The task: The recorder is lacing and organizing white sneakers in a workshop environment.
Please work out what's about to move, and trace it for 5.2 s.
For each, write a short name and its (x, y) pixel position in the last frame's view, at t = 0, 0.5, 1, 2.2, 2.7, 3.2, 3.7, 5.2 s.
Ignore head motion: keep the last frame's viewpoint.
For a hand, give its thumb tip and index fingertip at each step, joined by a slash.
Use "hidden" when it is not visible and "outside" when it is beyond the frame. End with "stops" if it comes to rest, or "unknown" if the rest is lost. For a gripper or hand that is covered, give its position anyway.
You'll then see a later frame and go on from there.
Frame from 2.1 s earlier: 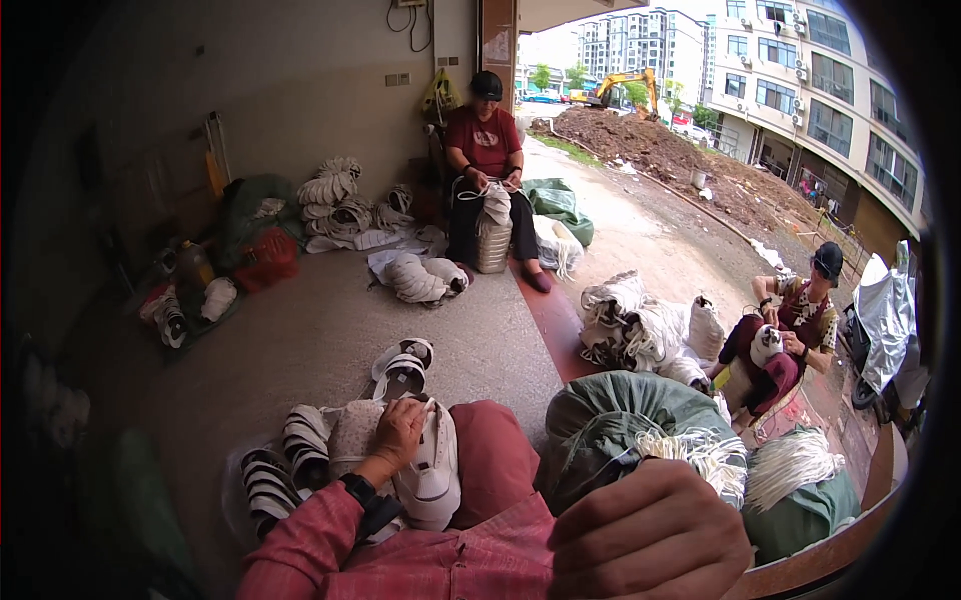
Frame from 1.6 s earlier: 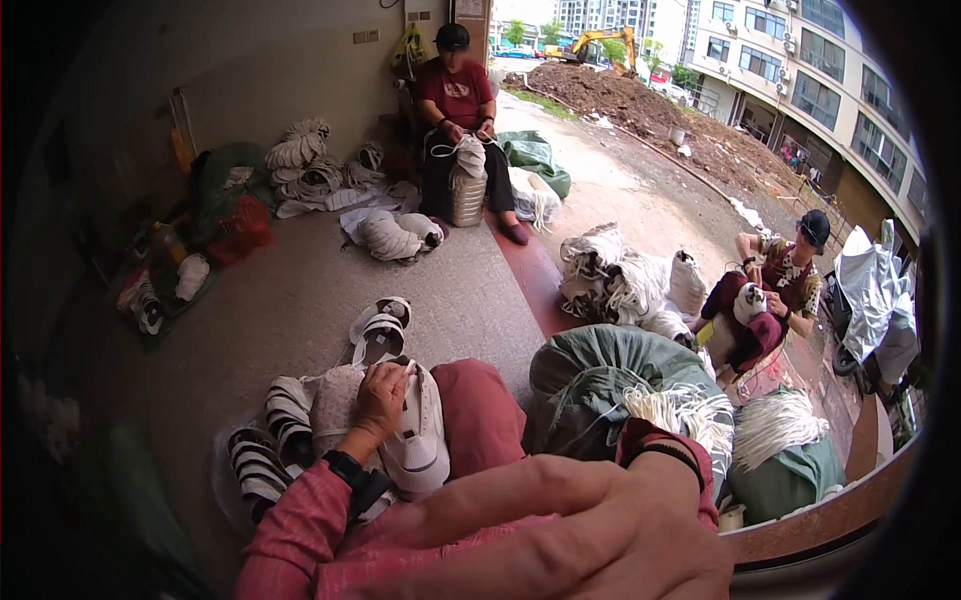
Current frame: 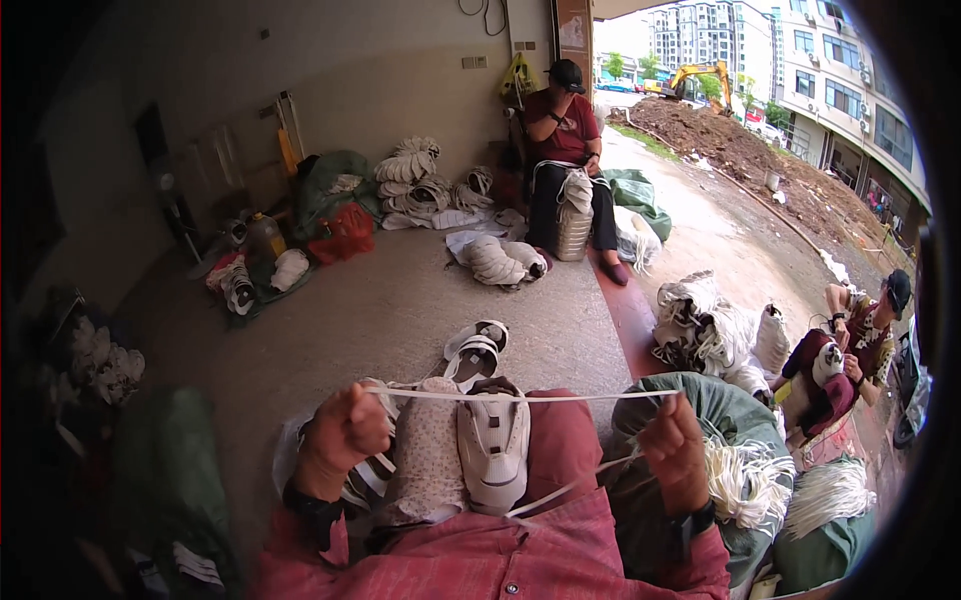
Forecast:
white shoelace: (518, 397) (518, 420) (570, 514) (514, 522) (516, 521) (516, 518) (504, 515) (505, 516)
left hand: (351, 383)/(354, 422) (250, 387)/(254, 387) (231, 430)/(237, 420) (495, 409)/(479, 367) (512, 414)/(498, 364) (479, 386)/(477, 374) (494, 457)/(497, 449) (496, 459)/(496, 451)
right hand: (679, 401)/(668, 415) (719, 403)/(712, 397) (799, 455)/(794, 456) (527, 380)/(528, 382) (516, 382)/(521, 383) (529, 402)/(529, 401) (518, 455)/(518, 450) (512, 456)/(514, 451)

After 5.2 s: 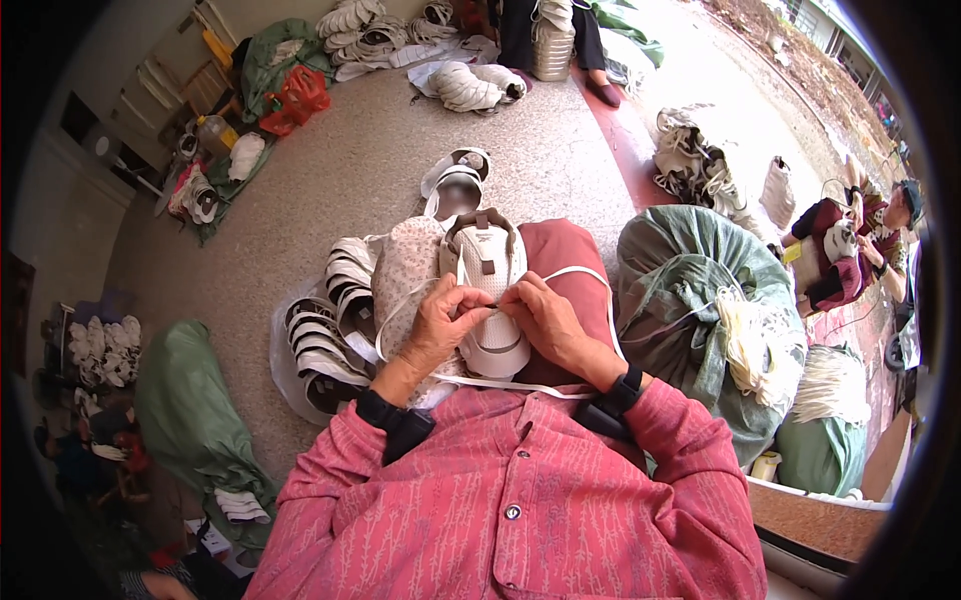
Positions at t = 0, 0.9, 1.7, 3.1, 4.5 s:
white shoelace: (510, 385) (502, 382) (501, 303) stops
left hand: (491, 315)/(490, 304) (444, 300)/(438, 298) (273, 305)/(284, 286) (491, 289)/(494, 280) (501, 287)/(505, 284)
right hand: (510, 309)/(512, 302) (531, 317)/(523, 297) (817, 304)/(815, 299) (527, 305)/(528, 306) (518, 298)/(524, 287)

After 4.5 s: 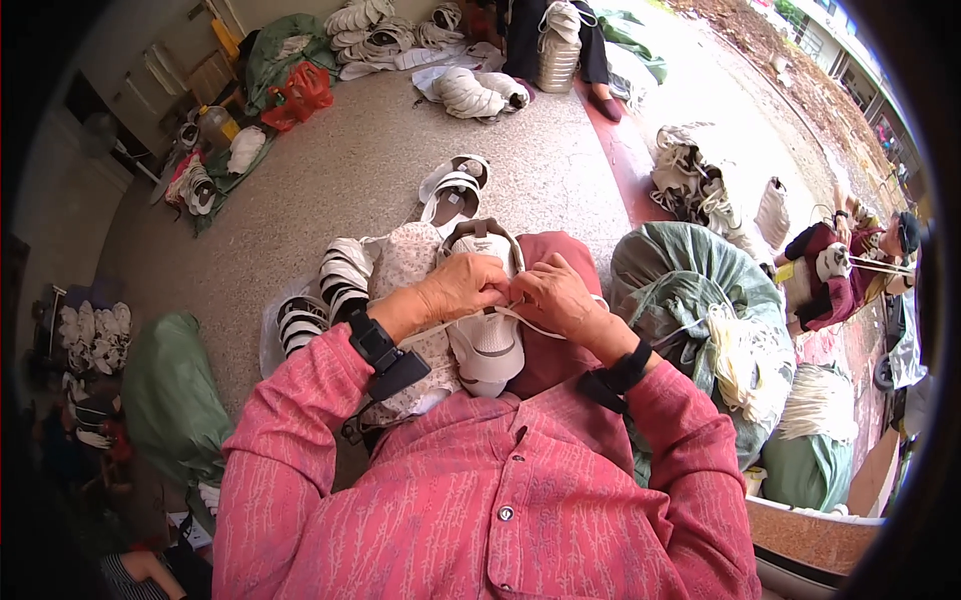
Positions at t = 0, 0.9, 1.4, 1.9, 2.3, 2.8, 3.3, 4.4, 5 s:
left hand: (498, 295)/(502, 292) (464, 321)/(461, 328) (469, 316)/(461, 305) (464, 325)/(468, 297) (472, 318)/(465, 302) (481, 315)/(463, 306) (504, 199)/(515, 177) (459, 229)/(464, 265) (504, 372)/(515, 352)
right hand: (514, 307)/(521, 296) (515, 290)/(512, 295) (511, 284)/(511, 289) (485, 296)/(484, 300) (485, 301)/(482, 307) (588, 150)/(585, 147) (530, 176)/(527, 175) (475, 221)/(458, 219) (506, 164)/(489, 178)

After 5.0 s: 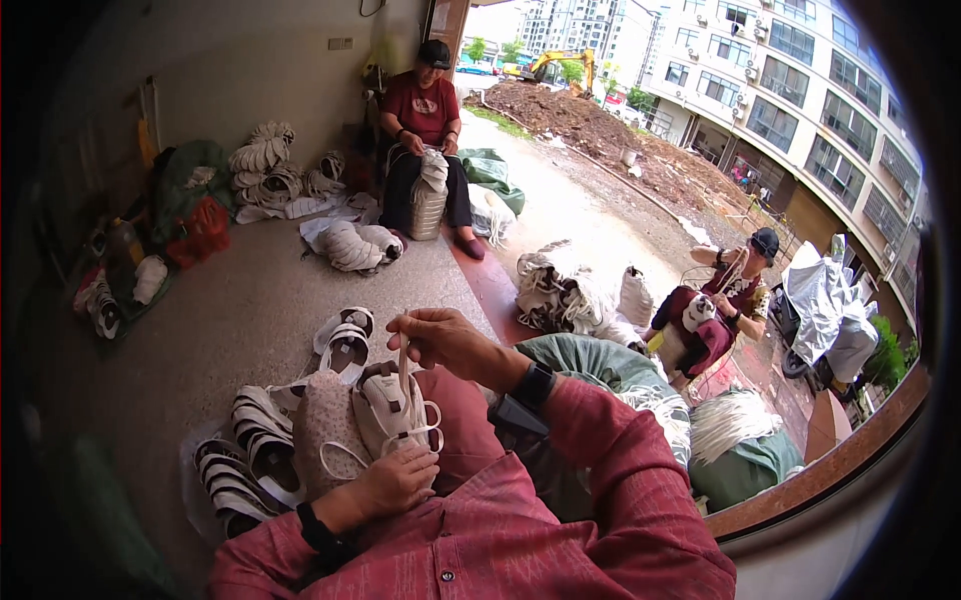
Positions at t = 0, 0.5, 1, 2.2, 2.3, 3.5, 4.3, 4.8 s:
left hand: (426, 482)/(430, 465) (432, 492)/(445, 466) (428, 488)/(436, 472) (288, 364)/(299, 381) (208, 409)/(223, 422) (405, 425)/(412, 418) (409, 429)/(416, 417) (413, 424)/(415, 416)
right hand: (403, 318)/(390, 330) (503, 147)/(493, 157) (549, 242)/(539, 245) (663, 251)/(655, 244) (645, 292)/(641, 285) (428, 427)/(428, 432) (433, 426)/(424, 407) (428, 425)/(424, 406)

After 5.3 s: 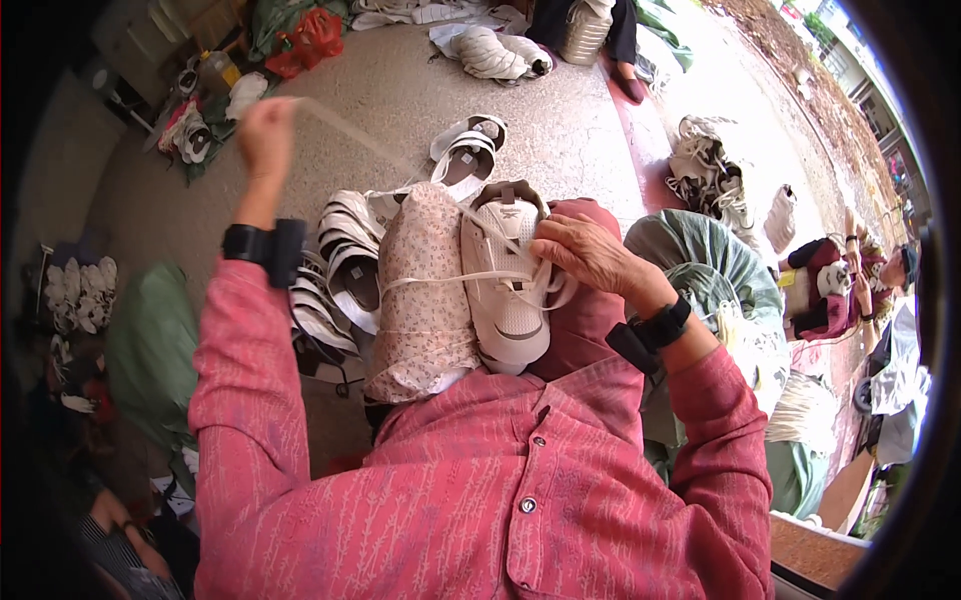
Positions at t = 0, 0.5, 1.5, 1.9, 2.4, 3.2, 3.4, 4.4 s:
white shoelace: (510, 274) (510, 266) (525, 273) (514, 272) (521, 272) (483, 263) (477, 263) (499, 286)
left hand: (285, 114)/(282, 116) (474, 291)/(479, 276) (510, 286)/(506, 272) (403, 274)/(432, 277) (238, 262)/(242, 253) (95, 112)/(96, 106) (75, 173)/(75, 166) (483, 277)/(475, 279)
right hand: (534, 255)/(540, 249) (540, 244)/(536, 246) (518, 171)/(519, 176) (570, 190)/(555, 186) (756, 309)/(755, 301) (523, 276)/(522, 264) (509, 270)/(511, 261) (506, 302)/(508, 282)

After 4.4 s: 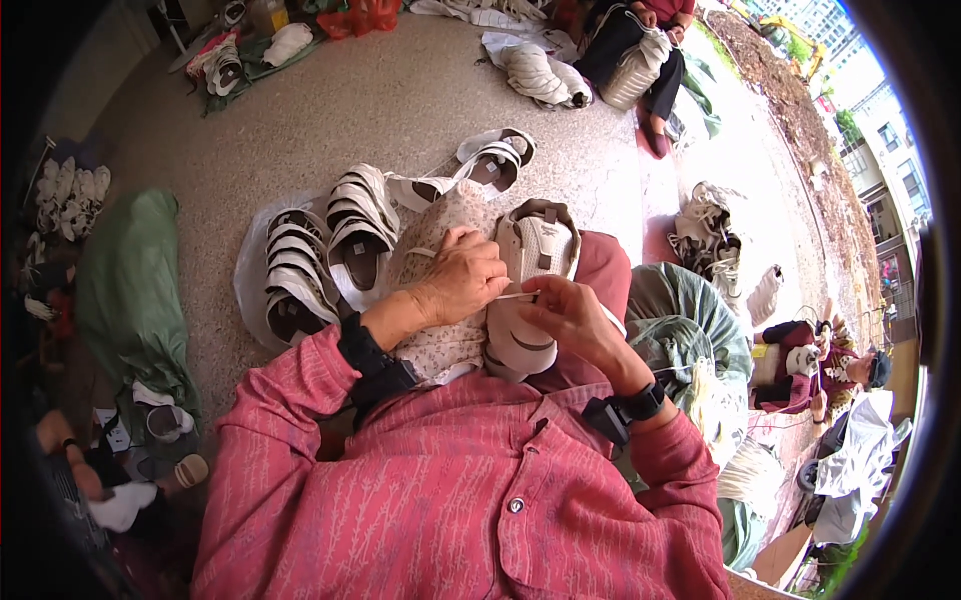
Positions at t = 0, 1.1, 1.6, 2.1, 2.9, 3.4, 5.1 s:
white shoelace: (520, 295) (526, 289) (552, 290) (549, 285) (561, 281) (551, 281) (565, 317)
left hand: (506, 284)/(496, 283) (511, 290)/(512, 271) (528, 298)/(519, 281) (521, 281)/(521, 271) (547, 314)/(559, 304) (571, 373)/(561, 370) (556, 286)/(528, 263)
right hand: (525, 312)/(528, 294) (558, 256)/(549, 251) (654, 205)/(649, 210) (630, 213)/(613, 206) (795, 295)/(795, 284) (791, 292)/(789, 282) (878, 469)/(874, 489)

